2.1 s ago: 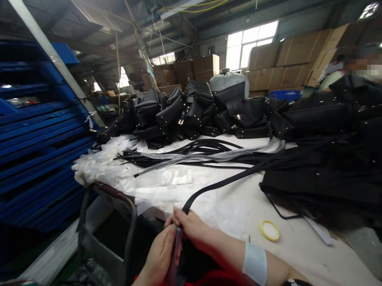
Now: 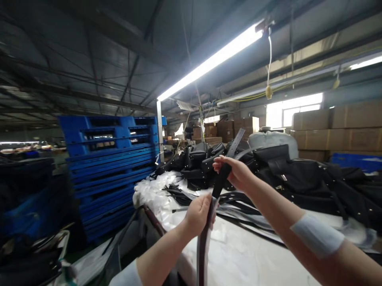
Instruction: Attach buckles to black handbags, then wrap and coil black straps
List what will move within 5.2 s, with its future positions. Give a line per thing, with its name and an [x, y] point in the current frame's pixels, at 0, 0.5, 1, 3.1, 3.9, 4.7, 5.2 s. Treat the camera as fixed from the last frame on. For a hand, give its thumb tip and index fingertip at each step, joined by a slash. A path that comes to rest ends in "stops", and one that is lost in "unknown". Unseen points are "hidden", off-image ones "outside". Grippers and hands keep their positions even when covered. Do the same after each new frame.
black strap in clear sleeve: [210, 211] [207, 211] [207, 219] [283, 230] [269, 239] [236, 247] outside
black strap in clear sleeve: [211, 210] [208, 209] [208, 218] [284, 236] [257, 249] [229, 223] [245, 253]
left hand: [209, 189]/[215, 203] [213, 166]/[218, 182] [213, 164]/[217, 178] [237, 251]/[231, 251] outside [184, 270]/[185, 270] unknown
right hand: [216, 159]/[213, 164] [221, 129]/[221, 141] [216, 136]/[214, 138] [292, 232]/[291, 228] outside outside outside

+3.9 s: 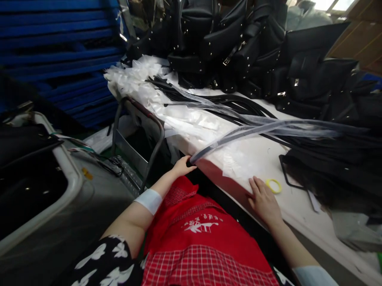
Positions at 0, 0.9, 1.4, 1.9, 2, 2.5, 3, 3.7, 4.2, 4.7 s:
black strap in clear sleeve: [257, 130] [223, 134] [235, 154] [257, 190] [257, 206] [218, 199] [192, 195] [194, 184] [178, 191] [174, 180]
black strap in clear sleeve: [257, 133] [233, 120] [249, 132] stops
left hand: [193, 166]/[192, 161] [179, 145]/[180, 145] unknown
right hand: [251, 196]/[249, 180] [255, 198]/[250, 175] [246, 178]/[240, 172] [274, 115]/[267, 115] [245, 124]/[226, 137] [224, 196]/[224, 208] [202, 185]/[202, 182] [203, 179]/[194, 172] [187, 189]/[180, 185] [161, 201]/[167, 208]

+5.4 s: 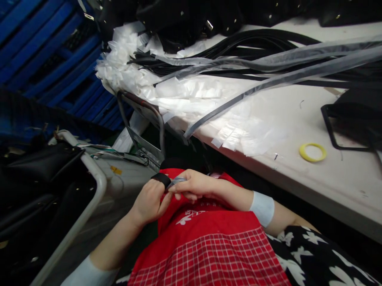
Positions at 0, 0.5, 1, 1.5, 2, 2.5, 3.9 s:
black strap in clear sleeve: [171, 182] [144, 173] [118, 163] [121, 166] [111, 179] [116, 182] [157, 166]
left hand: [167, 191]/[168, 189] [42, 189]/[72, 203] [19, 207]/[54, 236] [7, 223]/[54, 247] [30, 226]/[67, 249] [60, 212]/[89, 233] [149, 157]/[159, 152]
right hand: [166, 189]/[178, 198] [171, 179]/[169, 181] [159, 162]/[154, 155] [160, 171]/[166, 171] [150, 177]/[165, 172] [152, 176]/[156, 160] [155, 185]/[169, 184]

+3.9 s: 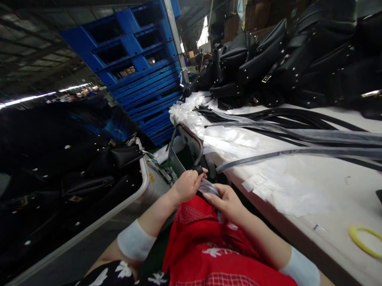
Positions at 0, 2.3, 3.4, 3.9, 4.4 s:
black strap in clear sleeve: [205, 184] [200, 168] [207, 189] [209, 187] [210, 188]
bunch of translucent plastic sleeves: [292, 196] [292, 196] [282, 192] [292, 185] [303, 176]
left hand: [202, 175]/[206, 174] [200, 168]/[200, 168] [207, 183]/[208, 200] [209, 182]/[209, 200] [212, 183]/[211, 200]
right hand: [203, 196]/[208, 201] [203, 197]/[198, 207] [286, 195]/[305, 189] [297, 192]/[301, 193] [318, 183]/[315, 179]

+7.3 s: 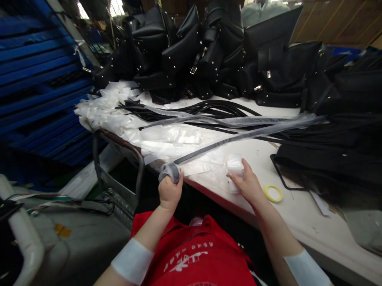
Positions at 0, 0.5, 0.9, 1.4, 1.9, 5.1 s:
black strap in clear sleeve: [169, 172] [191, 165] [191, 164] [186, 167] [182, 175] [203, 217]
bunch of translucent plastic sleeves: [235, 171] [243, 174] [211, 167] [217, 168] [233, 177] hidden
left hand: [182, 173]/[177, 177] [197, 174]/[192, 173] [198, 173]/[192, 171] [197, 176]/[192, 182] [195, 181]/[190, 191] [218, 232]/[202, 235]
right hand: [228, 173]/[237, 160] [238, 176]/[244, 166] [219, 174]/[220, 168] [222, 176]/[225, 170] [226, 175]/[225, 173] [219, 232]/[205, 204]

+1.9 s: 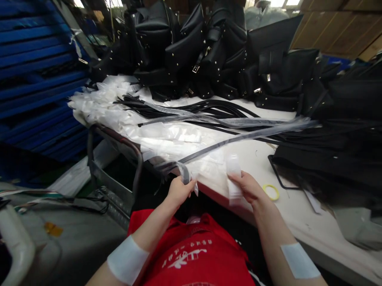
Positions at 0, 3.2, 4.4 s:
black strap in clear sleeve: [184, 173] [206, 215] [174, 218]
left hand: [196, 180]/[192, 189] [221, 229]/[204, 232] [172, 215]/[163, 242]
right hand: [227, 175]/[225, 173] [221, 229]/[208, 202] [181, 213]/[187, 214]

